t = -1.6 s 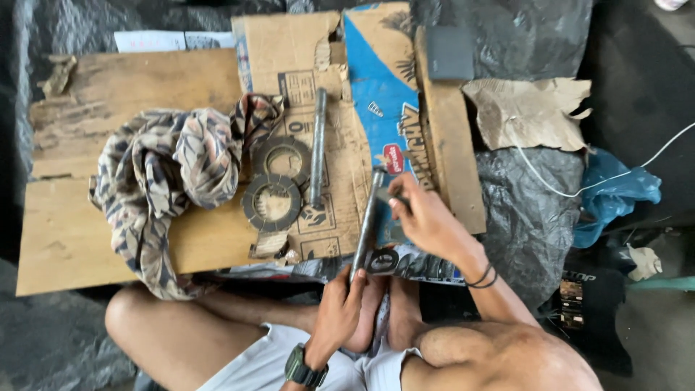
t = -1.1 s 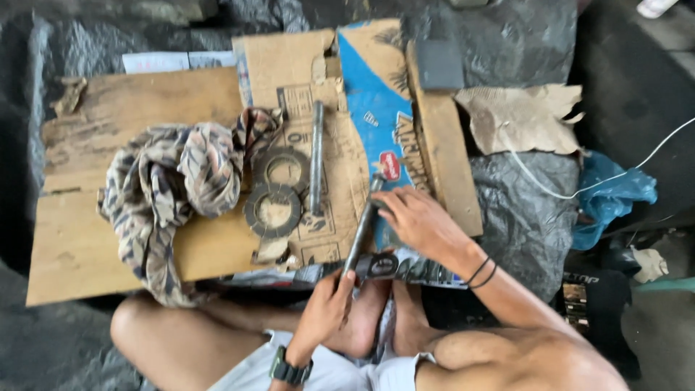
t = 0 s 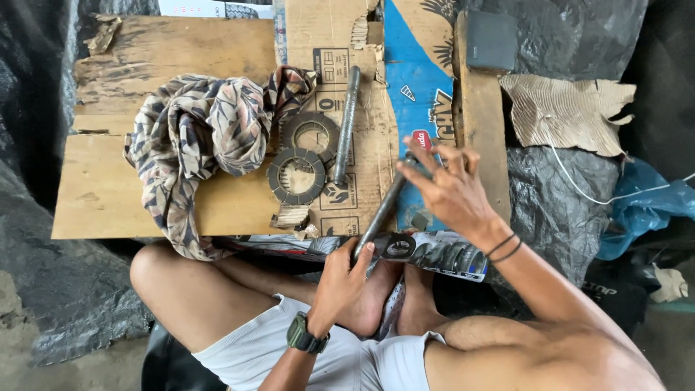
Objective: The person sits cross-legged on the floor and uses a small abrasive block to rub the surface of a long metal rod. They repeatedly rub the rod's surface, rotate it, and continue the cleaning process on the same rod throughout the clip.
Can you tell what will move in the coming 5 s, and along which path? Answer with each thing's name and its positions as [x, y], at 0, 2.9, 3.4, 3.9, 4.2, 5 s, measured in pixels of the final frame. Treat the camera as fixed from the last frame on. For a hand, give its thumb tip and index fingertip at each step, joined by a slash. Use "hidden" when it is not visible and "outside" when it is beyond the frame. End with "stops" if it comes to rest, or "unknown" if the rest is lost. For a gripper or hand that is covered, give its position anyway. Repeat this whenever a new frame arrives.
right hand: [423, 170]/[400, 166] [407, 193]/[395, 183] [408, 191]/[398, 182] [410, 192]/[398, 183] stops

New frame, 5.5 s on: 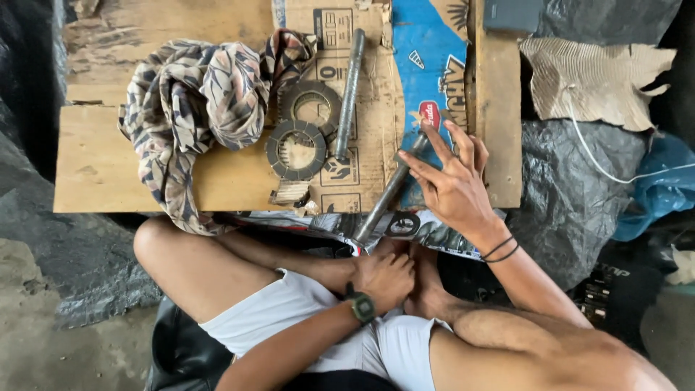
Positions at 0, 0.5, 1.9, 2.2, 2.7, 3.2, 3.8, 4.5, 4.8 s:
left hand: [410, 287]/[410, 275] [407, 280]/[408, 279] [378, 230]/[357, 223] [371, 221]/[361, 231] [365, 219]/[362, 240] [371, 222]/[363, 232] [366, 217]/[368, 240] stops
right hand: [411, 171]/[397, 159] [414, 175]/[400, 156] [422, 168]/[409, 149] [409, 193]/[389, 173] [414, 193]/[388, 176] [424, 179]/[399, 162] [409, 186]/[391, 178] [414, 185]/[398, 177] [411, 187]/[388, 176]

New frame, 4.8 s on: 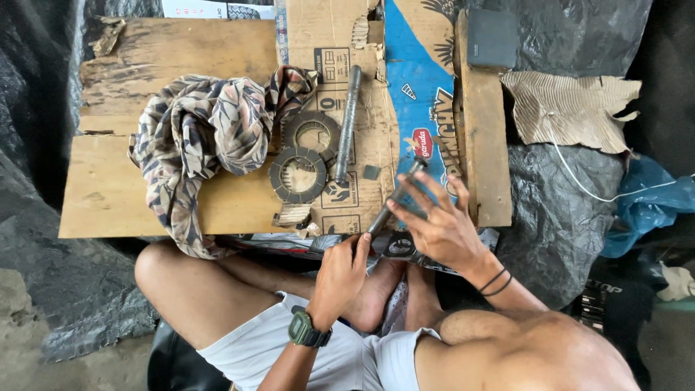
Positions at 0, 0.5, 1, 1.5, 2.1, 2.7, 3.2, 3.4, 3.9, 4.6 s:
right hand: [408, 205]/[386, 195] [406, 205]/[390, 197] [403, 208]/[390, 200] [408, 208]/[396, 202] [404, 210]/[392, 203] [407, 203]/[395, 195] [409, 200]/[399, 193] [409, 196]/[398, 189] stops

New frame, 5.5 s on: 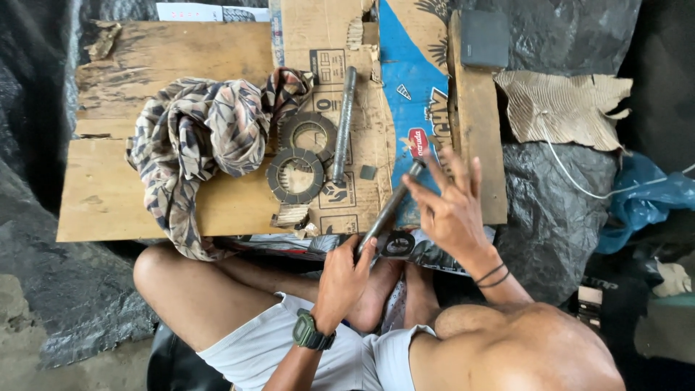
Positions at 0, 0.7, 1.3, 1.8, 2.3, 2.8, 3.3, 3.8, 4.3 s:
right hand: [413, 193]/[403, 187] [417, 192]/[405, 185] [414, 199]/[396, 191] [415, 198]/[393, 187] [410, 209]/[390, 202] [421, 197]/[401, 186] [415, 210]/[395, 191] [422, 198]/[409, 180] [422, 205]/[405, 190]

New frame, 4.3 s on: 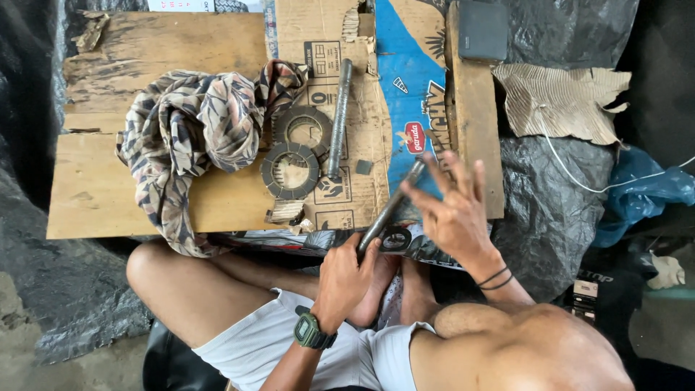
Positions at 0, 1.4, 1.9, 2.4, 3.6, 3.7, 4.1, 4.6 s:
left hand: [376, 242]/[368, 252] [371, 238]/[369, 253] [368, 234]/[370, 260] [366, 230]/[373, 260] [368, 230]/[385, 257] [367, 229]/[385, 258] [365, 225]/[373, 260] [367, 234]/[373, 261]
right hand: [418, 201]/[401, 186] [414, 198]/[396, 192] [415, 194]/[401, 187] [406, 201]/[392, 192] [405, 203]/[389, 195] [410, 190]/[392, 179] [408, 195]/[390, 186] [401, 199]/[389, 191]

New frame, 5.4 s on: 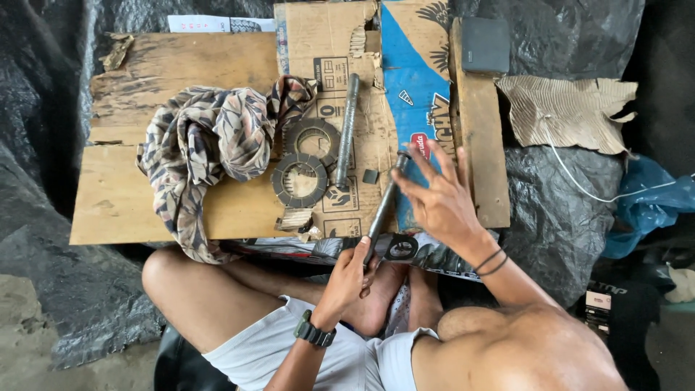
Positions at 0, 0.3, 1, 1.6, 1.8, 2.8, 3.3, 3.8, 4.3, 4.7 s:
right hand: [399, 192]/[388, 182] [400, 193]/[383, 180] [390, 210]/[378, 204] [395, 212]/[372, 202] [399, 185]/[387, 176] [399, 185]/[383, 175] [400, 183]/[387, 179] [404, 186]/[382, 173] [396, 187]/[384, 175] [395, 192]/[381, 179]

